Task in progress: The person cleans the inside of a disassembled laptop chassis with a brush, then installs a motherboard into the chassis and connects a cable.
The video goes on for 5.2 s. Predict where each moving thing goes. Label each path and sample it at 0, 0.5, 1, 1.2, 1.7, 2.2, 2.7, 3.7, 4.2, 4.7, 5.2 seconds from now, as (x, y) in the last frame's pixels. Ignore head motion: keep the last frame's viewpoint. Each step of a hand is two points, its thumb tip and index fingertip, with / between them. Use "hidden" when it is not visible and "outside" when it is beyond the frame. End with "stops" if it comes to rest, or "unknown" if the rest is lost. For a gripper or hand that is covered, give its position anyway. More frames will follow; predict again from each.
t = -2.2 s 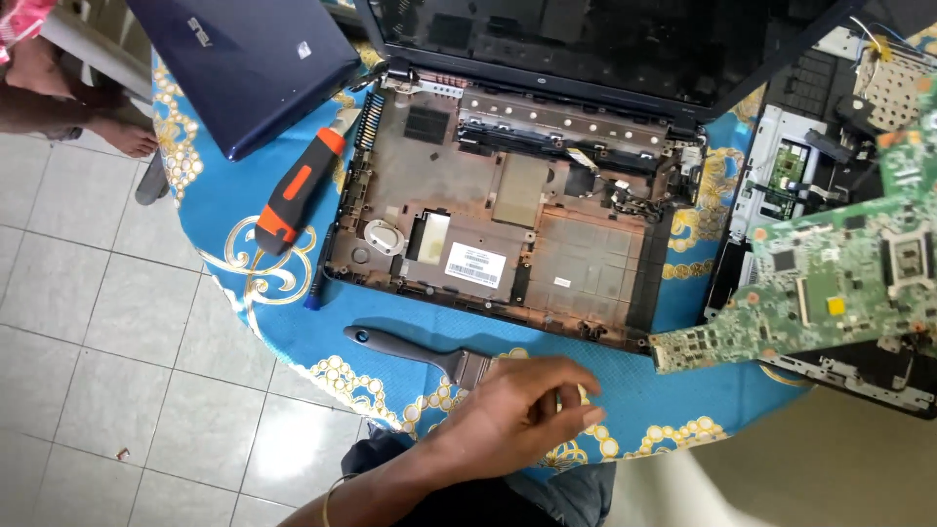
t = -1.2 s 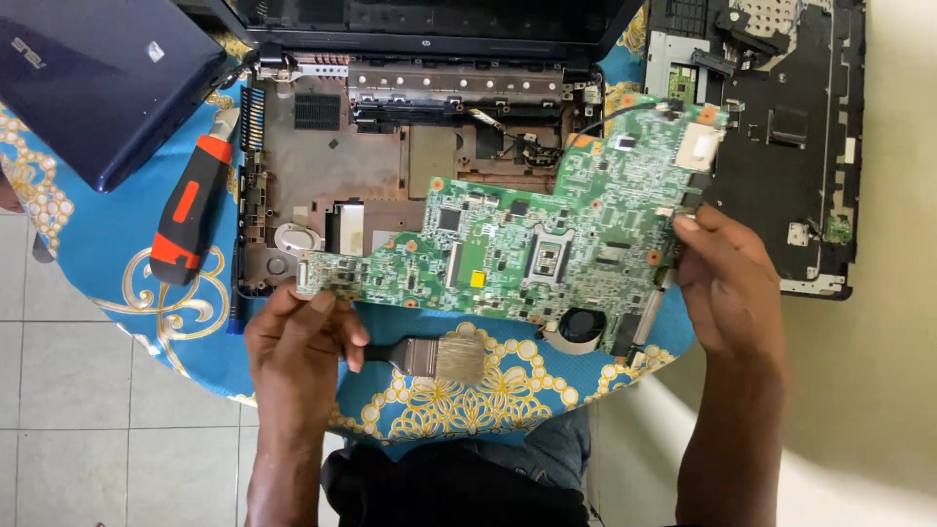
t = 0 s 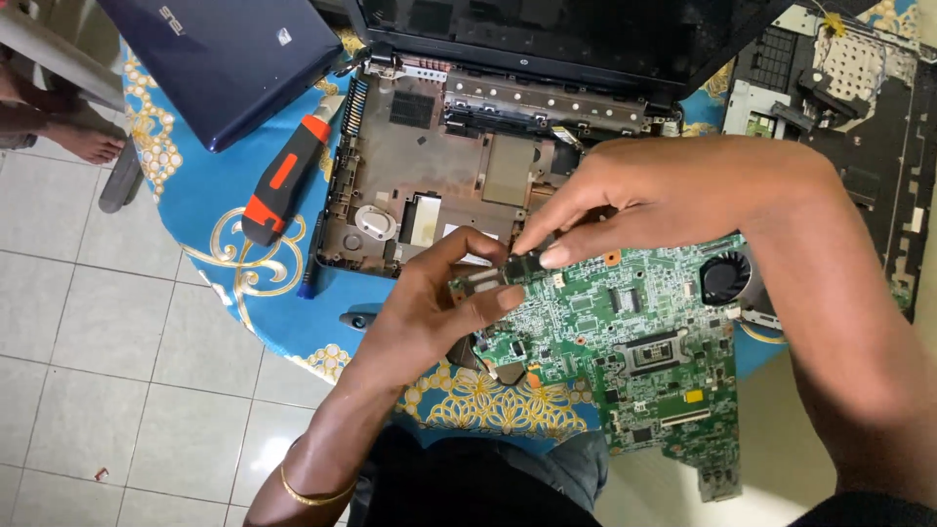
green laptop motherboard with fan: (644, 348) (582, 337) (508, 277) (481, 253) (468, 134) (465, 144) (462, 145) (422, 121) (409, 65) (405, 89) (392, 129)
left hand: (517, 295)/(509, 270) (449, 346)/(446, 338) (377, 319)/(376, 315) (354, 301)/(352, 289) (340, 201)/(350, 200) (345, 200)/(357, 203) (333, 201)/(333, 191) (193, 108)/(278, 124) (180, 42)/(230, 66) (114, 92)/(212, 119) (231, 224)/(252, 146)
right hand: (552, 262)/(511, 260) (649, 248)/(621, 187) (708, 319)/(694, 332) (663, 284)/(647, 290) (681, 136)/(665, 151) (563, 278)/(545, 246) (638, 249)/(636, 230) (669, 108)/(668, 84) (681, 74)/(681, 55) (699, 76)/(701, 58) (627, 150)/(629, 137)

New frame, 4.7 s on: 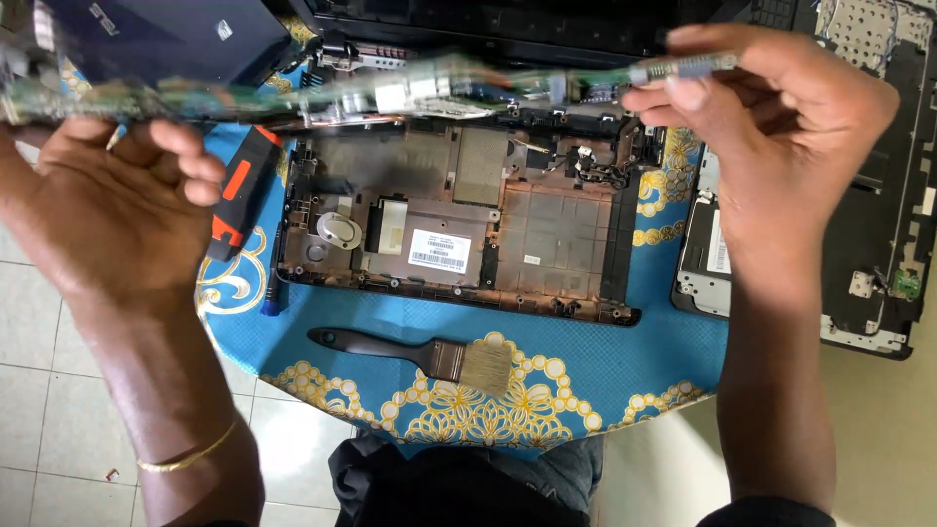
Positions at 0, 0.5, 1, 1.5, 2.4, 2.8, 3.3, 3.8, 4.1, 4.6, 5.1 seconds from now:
green laptop motherboard with fan: (322, 97) (337, 133) (379, 153) (408, 156) (390, 153) (399, 161) (398, 159) (396, 161) (395, 159) stops
left hand: outside/(114, 139) (154, 254)/(179, 162) (211, 251)/(233, 168) (257, 236)/(264, 168) (258, 247)/(243, 172) (268, 251)/(257, 179) (262, 247)/(255, 174) (264, 248)/(252, 178) (264, 246)/(251, 178) (258, 248)/(238, 179) (260, 250)/(242, 177)
right hand: (669, 62)/(672, 40) (605, 141)/(605, 126) (593, 158)/(590, 153) (582, 165)/(621, 153) (588, 165)/(612, 131) (586, 162)/(614, 128) (584, 166)/(612, 130) (584, 166)/(613, 129) (581, 166)/(612, 127) (581, 164)/(599, 138) (578, 165)/(606, 141)

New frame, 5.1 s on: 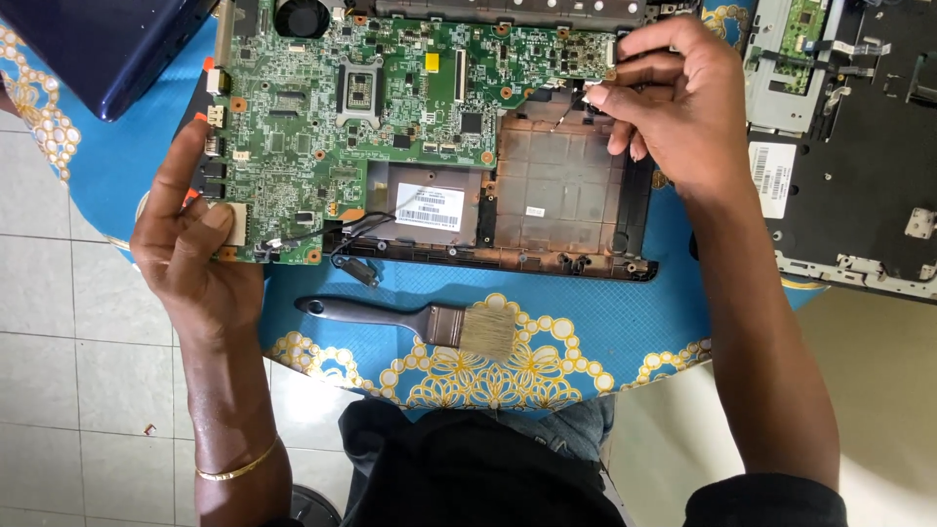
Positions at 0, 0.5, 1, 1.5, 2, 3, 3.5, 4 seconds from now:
green laptop motherboard with fan: (359, 97) (359, 95) (358, 94) (368, 98) (360, 100) (334, 39) (328, 65) (321, 93)
left hand: (221, 216)/(191, 131) (220, 214)/(190, 130) (221, 213)/(190, 129) (228, 209)/(210, 125) (561, 121)/(579, 40) (545, 47)/(580, 42) unknown
right hand: (587, 93)/(620, 59) (587, 93)/(631, 46) (587, 91)/(627, 48) (590, 88)/(630, 22) (593, 91)/(604, 36) (598, 96)/(597, 87) (599, 89)/(626, 86) (602, 90)/(611, 87)

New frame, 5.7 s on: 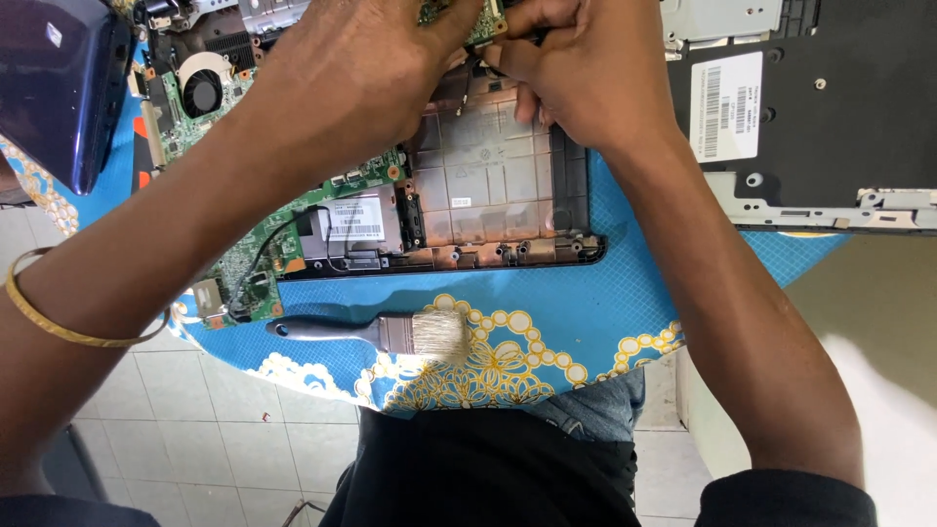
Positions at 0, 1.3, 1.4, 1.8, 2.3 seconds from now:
right hand: (487, 47)/(500, 60) (505, 69)/(516, 8) (490, 62)/(495, 8) (485, 62)/(515, 4) (494, 60)/(498, 47)

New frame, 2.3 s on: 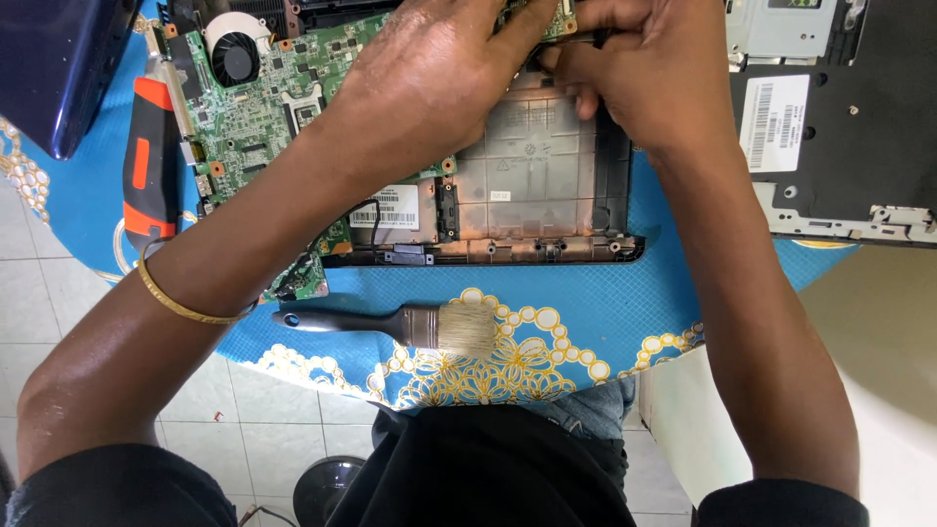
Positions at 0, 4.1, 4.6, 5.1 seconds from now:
green laptop motherboard with fan: (303, 113) hidden hidden (323, 169)
black cable with white connector: (537, 60) (535, 54) (541, 40) (542, 47)
right hand: (549, 58)/(559, 44) (554, 53)/(586, 77) (550, 47)/(558, 47) (548, 44)/(552, 64)

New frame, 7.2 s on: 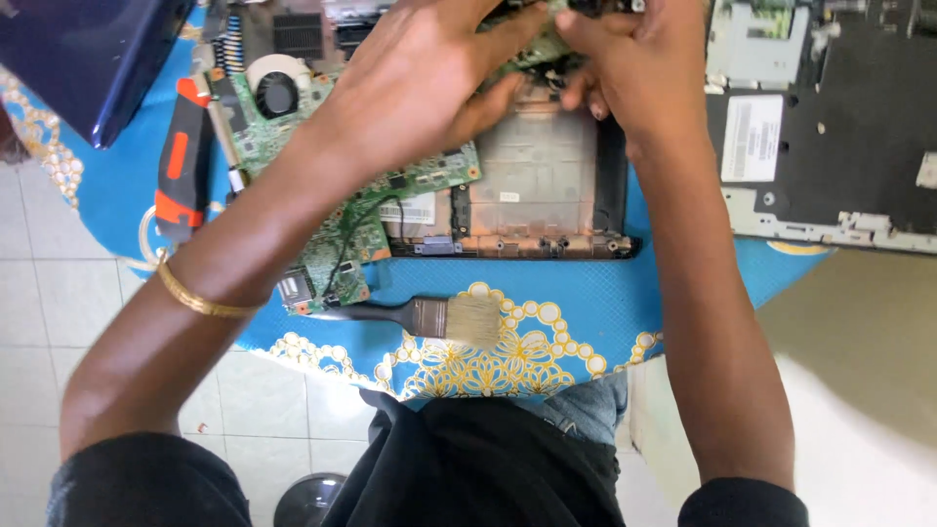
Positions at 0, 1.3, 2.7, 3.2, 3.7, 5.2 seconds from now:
green laptop motherboard with fan: (300, 139) (333, 144) (286, 107) (298, 102) (291, 119) (329, 103)
left hand: (503, 72)/(528, 16) (252, 281)/(265, 273) (211, 215)/(218, 222) (214, 205)/(225, 214) (215, 211)/(227, 224) (229, 223)/(218, 202)
right hand: (560, 19)/(580, 0) (552, 4)/outside outside outside (289, 74)/(252, 7) (556, 27)/(562, 3)

